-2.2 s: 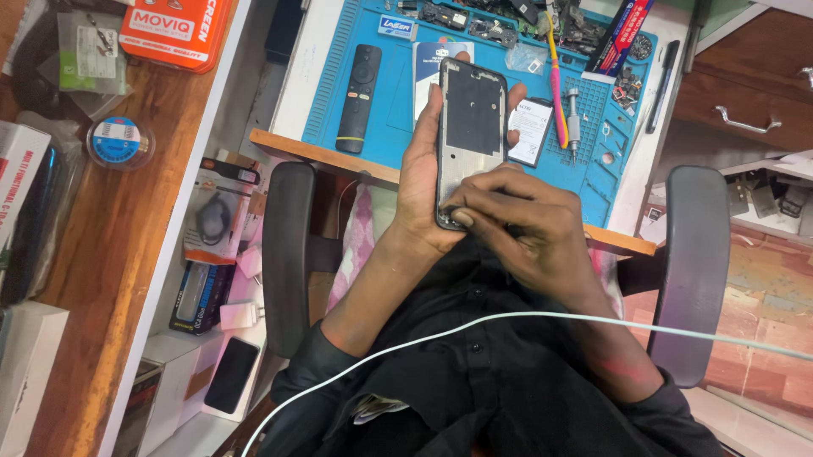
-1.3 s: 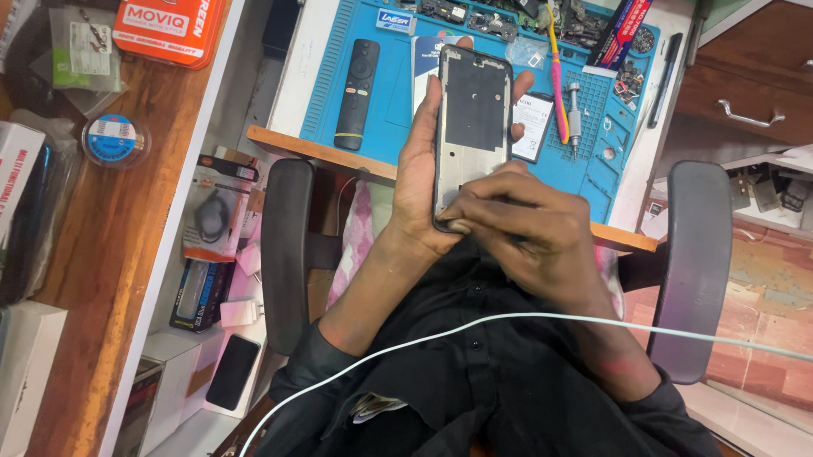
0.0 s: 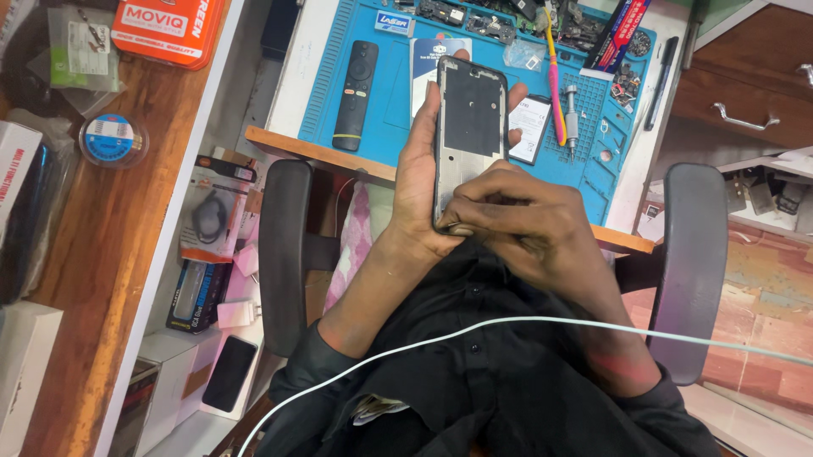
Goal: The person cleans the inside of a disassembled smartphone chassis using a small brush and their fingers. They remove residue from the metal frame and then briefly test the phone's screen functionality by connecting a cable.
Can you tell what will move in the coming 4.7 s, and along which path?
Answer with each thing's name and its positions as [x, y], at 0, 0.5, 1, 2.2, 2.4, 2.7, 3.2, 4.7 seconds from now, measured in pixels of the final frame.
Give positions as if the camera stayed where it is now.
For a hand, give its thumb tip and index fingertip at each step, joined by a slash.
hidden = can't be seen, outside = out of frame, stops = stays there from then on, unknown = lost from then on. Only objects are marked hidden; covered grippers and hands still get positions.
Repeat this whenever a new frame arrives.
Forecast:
disassembled smartphone chassis: [470, 142] [474, 142] [470, 141] [487, 161] [498, 177] [486, 213] [479, 202] [526, 161]
left hand: [422, 90]/[464, 56] [431, 90]/[476, 58] [427, 88]/[466, 55] [444, 88]/[504, 58] [466, 106]/[521, 73] [467, 119]/[518, 79] [396, 95]/[503, 77] [430, 140]/[509, 138]

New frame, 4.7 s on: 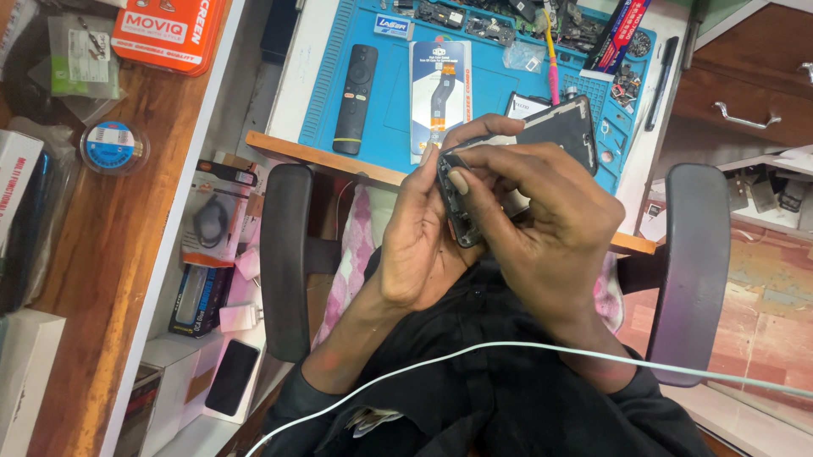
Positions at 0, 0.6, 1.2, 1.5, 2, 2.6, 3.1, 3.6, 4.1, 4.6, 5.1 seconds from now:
left hand: [423, 142]/[503, 140] [421, 157]/[507, 153] stops
right hand: [462, 177]/[473, 151] [461, 175]/[470, 152] [463, 178]/[473, 151] [466, 175]/[475, 152] [461, 178]/[468, 150] [465, 177]/[471, 150] [469, 175]/[474, 147] [467, 179]/[475, 152] [473, 189]/[466, 165] [474, 190]/[464, 172] [473, 206]/[460, 186]

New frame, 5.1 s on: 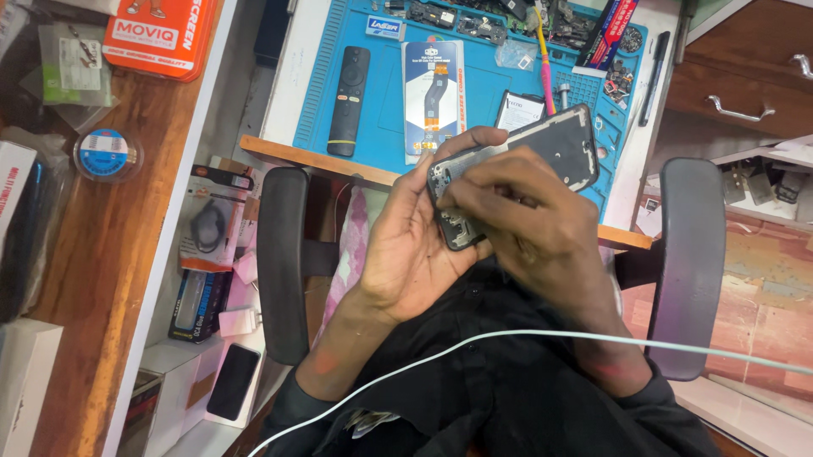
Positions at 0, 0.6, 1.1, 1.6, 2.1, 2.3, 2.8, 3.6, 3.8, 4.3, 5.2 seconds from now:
disassembled smartphone chassis: [513, 171] [481, 214] [472, 227] [470, 217] [470, 215] [471, 215] [467, 213] [469, 210] [468, 209] [470, 212] [482, 226]
left hand: [421, 156]/[491, 145] [517, 279]/[503, 167] [514, 289]/[487, 142] [516, 279]/[482, 164] [515, 276]/[487, 167] [505, 275]/[483, 171] [505, 273]/[478, 176] [499, 271]/[476, 172] [502, 270]/[478, 172] [497, 268]/[477, 168] [493, 292]/[462, 118]
right hand: [468, 206]/[455, 185] [459, 213]/[458, 192] [455, 209]/[458, 180] [458, 210]/[460, 182] [455, 221]/[456, 196] [451, 221]/[453, 199] [454, 227]/[453, 206] [453, 243]/[443, 214] [452, 234]/[445, 213] [462, 236]/[445, 210] [474, 203]/[470, 177]

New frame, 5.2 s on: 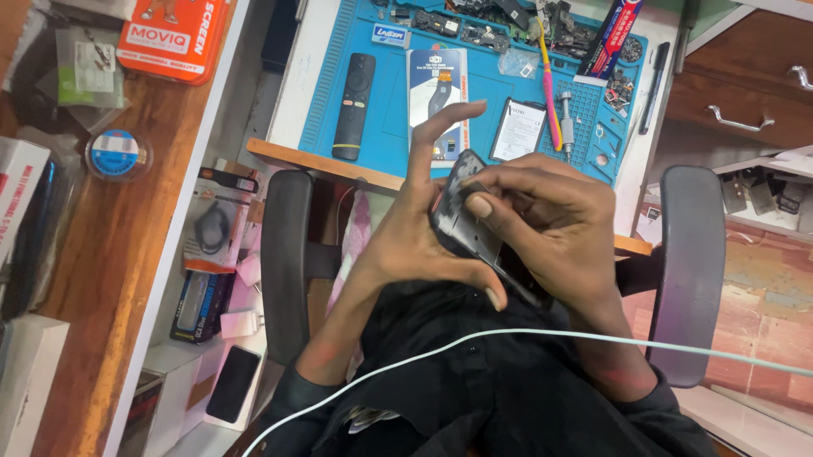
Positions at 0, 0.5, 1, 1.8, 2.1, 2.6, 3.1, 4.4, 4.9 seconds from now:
disassembled smartphone chassis: [483, 226] [472, 239] [467, 241] [476, 246] [475, 247] [474, 243] [475, 247] [435, 191] [423, 164]
left hand: [494, 289]/[463, 120] [422, 173]/[483, 127] [423, 168]/[487, 130] [435, 185]/[487, 156] [439, 185]/[485, 152] [443, 178]/[486, 141] [442, 181]/[503, 170] [421, 135]/[417, 113] [427, 133]/[408, 93]
right hand: [474, 203]/[470, 178] [477, 161]/[488, 136] [469, 162]/[480, 140] [465, 165]/[477, 143] [468, 166]/[476, 143] [472, 161]/[484, 137] [468, 165]/[479, 142] outside outside

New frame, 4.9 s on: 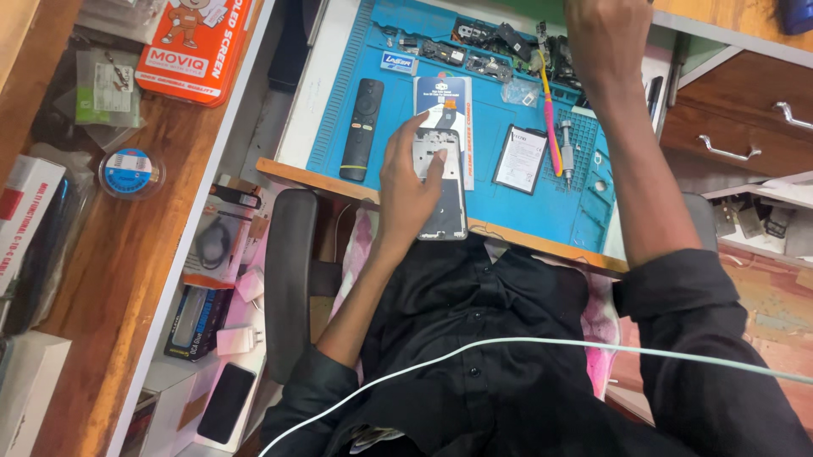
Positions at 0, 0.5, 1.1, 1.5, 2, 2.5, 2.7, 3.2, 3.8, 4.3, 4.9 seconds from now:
disassembled smartphone chassis: [440, 185] [447, 170] stops
black smartphone with green rubber band: hidden [521, 147] [469, 194] [485, 200] [484, 201] [467, 197] [465, 196] [464, 195] [474, 200] [472, 204] [444, 199]
small dark scraper blade: hidden hidden [546, 190] [513, 180] [511, 183] hidden hidden hidden hidden hidden hidden
left hand: [439, 153]/[422, 114] [487, 188]/[407, 96] [519, 220]/[445, 120] [531, 237]/[472, 133] [536, 232]/[474, 135] [511, 207]/[461, 144] [504, 203]/[462, 153] [511, 211]/[463, 148] [532, 222]/[480, 159] [515, 208]/[479, 154] [445, 235]/[435, 189]
right hand: outside/[583, 1] [546, 156]/[544, 154] [552, 200]/[541, 166] [523, 195]/[533, 169] [517, 196]/[527, 179] [503, 204]/[516, 201] [490, 212]/[508, 211] [492, 200]/[508, 195] [517, 199]/[534, 198] [508, 208]/[521, 215] [501, 254]/[493, 254]

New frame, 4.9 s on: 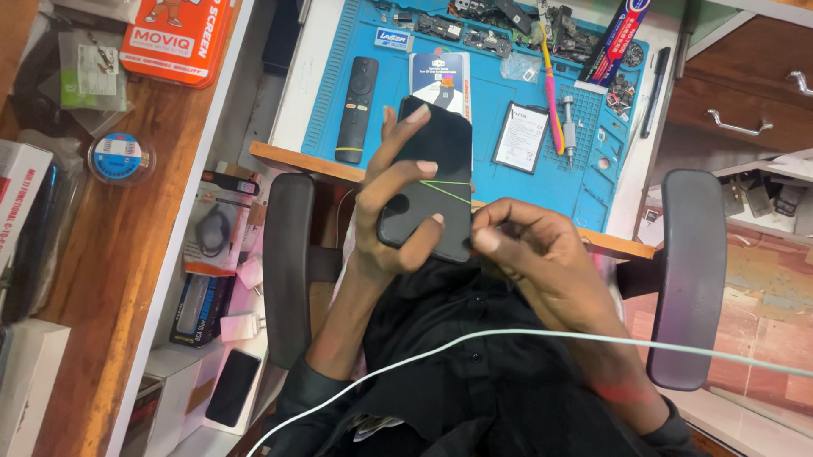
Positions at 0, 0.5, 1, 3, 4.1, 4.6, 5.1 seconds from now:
black smartphone with green rubber band: [428, 180] [431, 155] [431, 156] [448, 163] [445, 157] [420, 142] [418, 142]
left hand: [431, 217]/[418, 170] [435, 197]/[438, 192] [431, 194]/[439, 168] [470, 196]/[438, 186] [467, 194]/[434, 177] [425, 156]/[407, 166] [452, 176]/[414, 173]
right hand: [488, 236]/[480, 237] [467, 225]/[460, 217] [472, 220]/[466, 216] outside outside outside [506, 182]/[494, 185]

